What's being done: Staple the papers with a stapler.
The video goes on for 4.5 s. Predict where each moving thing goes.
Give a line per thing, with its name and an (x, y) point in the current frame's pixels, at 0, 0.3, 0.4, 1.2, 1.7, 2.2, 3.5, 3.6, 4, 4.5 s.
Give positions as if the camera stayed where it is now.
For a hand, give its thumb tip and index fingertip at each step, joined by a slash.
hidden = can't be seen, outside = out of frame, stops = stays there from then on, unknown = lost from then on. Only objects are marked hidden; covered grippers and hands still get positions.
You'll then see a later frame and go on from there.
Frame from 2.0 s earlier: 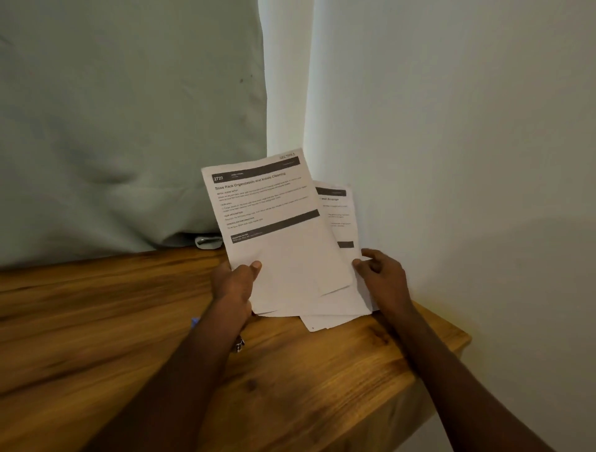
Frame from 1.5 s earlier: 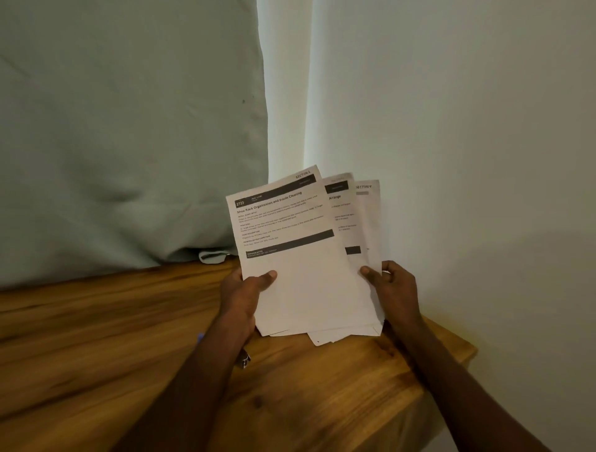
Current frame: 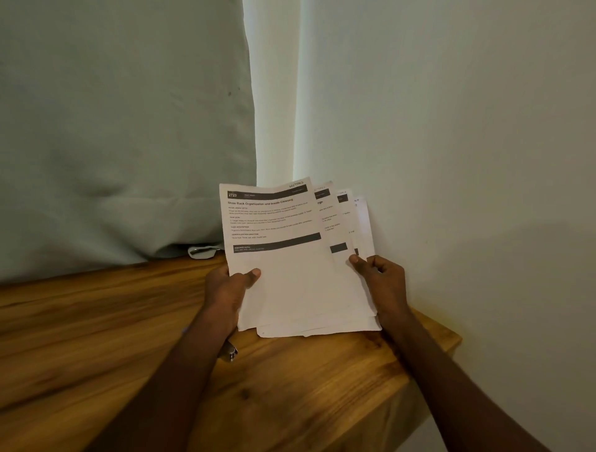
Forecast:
stack of printed papers: (293, 261) (292, 258) (289, 256) (291, 256) (298, 258) (298, 271) (264, 289) (261, 282) (249, 267) (249, 264)
left hand: (257, 269)/(248, 263) (254, 267)/(246, 265) (253, 267)/(246, 266) (255, 267)/(246, 265) (271, 273)/(262, 268) (265, 278)/(257, 268) (238, 281)/(233, 270) (233, 278)/(227, 266) (221, 272)/(213, 260) (222, 271)/(215, 258)
right hand: (353, 257)/(356, 273) (358, 255)/(356, 270) (362, 253)/(357, 264) (351, 261)/(354, 260) (351, 256)/(349, 258) (344, 266)/(350, 252) (383, 267)/(376, 261) (373, 267)/(373, 265) (363, 280)/(374, 272) (374, 271)/(378, 265)

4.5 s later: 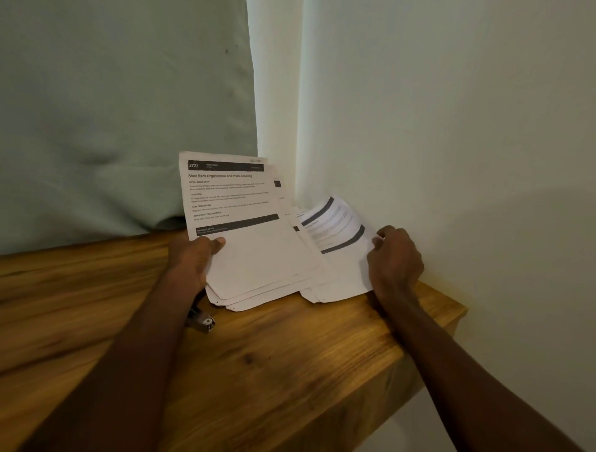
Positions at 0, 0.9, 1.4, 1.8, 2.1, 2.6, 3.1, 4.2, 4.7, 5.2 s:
stack of printed papers: (251, 235) (278, 226) (261, 238) (247, 249) (230, 229) (251, 217) (274, 221) (200, 211) (188, 214) (203, 217)
printed sheet with black bands: (342, 247) (353, 197) hidden hidden hidden hidden hidden hidden hidden hidden
printed sheet with black bands: hidden hidden (347, 255) (333, 255) (345, 243) (342, 205) hidden hidden hidden hidden
printed sheet with plain text: hidden hidden hidden hidden hidden hidden hidden (317, 261) (345, 235) (328, 246)
left hand: (225, 242)/(217, 229) (248, 235)/(245, 222) (226, 241)/(221, 231) (217, 249)/(211, 241) (203, 239)/(196, 226) (225, 232)/(224, 220) (238, 222)/(232, 209) (178, 227)/(167, 221) (169, 229)/(160, 226) (178, 230)/(172, 227)
right hand: (379, 243)/(384, 236) (378, 220)/(381, 209) (382, 236)/(382, 238) (367, 250)/(378, 248) (388, 245)/(390, 240) (377, 221)/(374, 212) (353, 224)/(347, 213) (336, 261)/(344, 251) (385, 248)/(390, 246) (368, 256)/(375, 242)

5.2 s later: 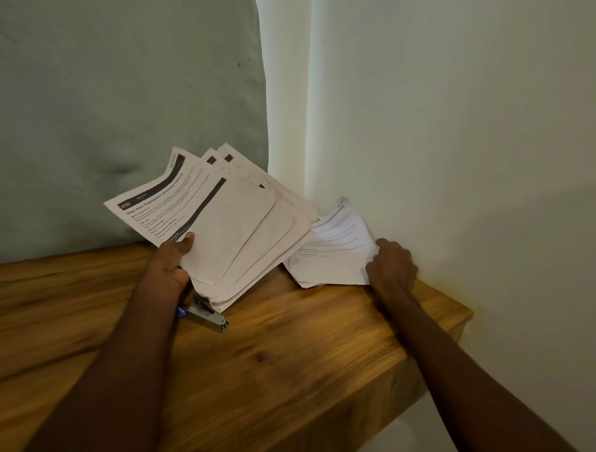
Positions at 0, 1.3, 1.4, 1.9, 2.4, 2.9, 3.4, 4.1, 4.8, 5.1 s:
stack of printed papers: (216, 222) outside outside outside outside outside outside outside (17, 210) (14, 211)
printed sheet with plain text: (335, 250) (223, 257) stops
left hand: (193, 234)/(187, 232) outside outside outside outside outside outside outside outside outside
right hand: (376, 259)/(382, 246) (16, 213)/outside (23, 208)/(11, 190) (4, 231)/(11, 216) (27, 273)/(24, 251) (22, 229)/(19, 203) outside/(6, 230) (59, 269)/(52, 234) (76, 242)/(80, 221) (73, 245)/(82, 223)

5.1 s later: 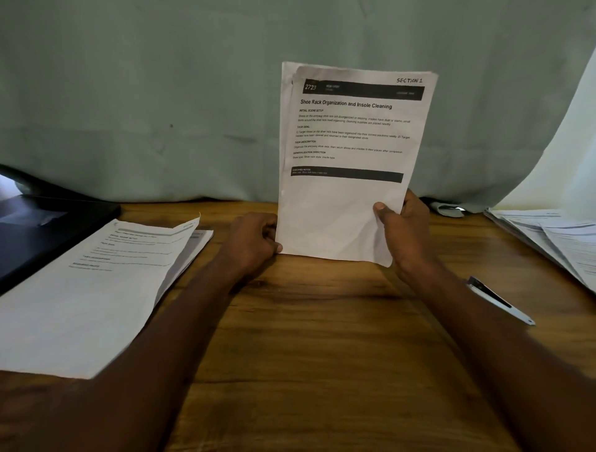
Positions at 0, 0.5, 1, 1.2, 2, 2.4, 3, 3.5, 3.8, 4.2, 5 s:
stack of printed papers: (346, 166) (347, 166) (335, 170) (318, 175) (333, 162) (335, 164) (337, 153) (335, 169) (327, 188) (329, 246) (325, 310)
left hand: (281, 247)/(284, 228) (281, 247)/(279, 239) (272, 192)/(270, 194) (289, 199)/(287, 189) (307, 211)/(293, 209) (305, 216)/(292, 209) (307, 215)/(295, 213) (303, 228)/(293, 227) (303, 240)/(298, 225) (288, 219)/(293, 219) (273, 220)/(289, 210)
right hand: (380, 202)/(385, 184) (381, 200)/(387, 183) (370, 205)/(372, 186) (358, 205)/(361, 186) (347, 213)/(353, 205) (342, 226)/(355, 226) (345, 208)/(356, 197) (342, 226)/(353, 221) (366, 192)/(363, 190) (356, 238)/(351, 219) (346, 241)/(343, 239)

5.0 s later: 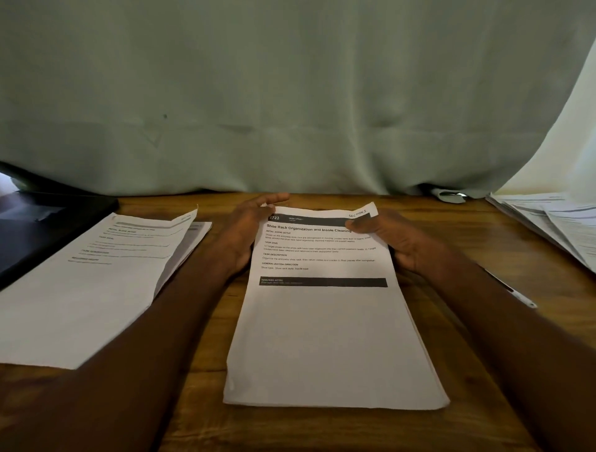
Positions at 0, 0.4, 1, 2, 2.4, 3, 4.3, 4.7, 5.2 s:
stack of printed papers: (326, 298) (328, 293) (324, 285) (336, 129) (332, 157) (319, 159) (336, 294) (330, 296) (331, 289)
left hand: (271, 209)/(287, 199) (282, 201)/(292, 215) (293, 215)/(293, 212) (301, 171)/(291, 150) (298, 186)/(295, 171) (295, 201)/(293, 188) (280, 210)/(287, 215) (277, 211)/(285, 216) (297, 213)/(297, 217)
right hand: (345, 229)/(342, 227) (348, 224)/(347, 221) (357, 195)/(350, 209) (360, 160)/(369, 150) (342, 189)/(348, 177) (337, 205)/(346, 194) (353, 230)/(354, 228) (351, 231)/(350, 228) (353, 224)/(353, 219)

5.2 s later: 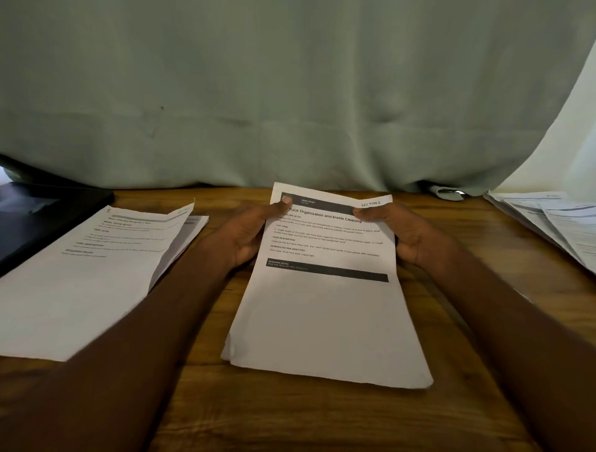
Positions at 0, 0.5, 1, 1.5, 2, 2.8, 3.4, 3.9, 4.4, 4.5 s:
stack of printed papers: (328, 284) (327, 287) (333, 286) (328, 284) (328, 298) (339, 328) (339, 328) (335, 329) (338, 324) (341, 318)
small metal stapler with blue tip: (495, 282) (495, 282) (495, 282) (419, 233) (435, 213) (359, 217) (351, 220) (351, 220) (352, 207) (360, 188)
left hand: (294, 207)/(295, 213) (292, 203)/(294, 211) (297, 205)/(299, 212) (293, 204)/(294, 211) (302, 208)/(303, 216) (332, 215)/(328, 213) (332, 219)/(319, 216) (335, 225)/(324, 216) (319, 214)/(316, 214) (314, 210)/(311, 212)
right hand: (351, 219)/(351, 215) (350, 220)/(356, 219) (447, 275)/(458, 264) (414, 244)/(403, 215) (418, 210)/(421, 215) (347, 237)/(338, 207) (336, 233)/(330, 210) (338, 231)/(331, 213) (341, 205)/(331, 180) (353, 184)/(344, 167)

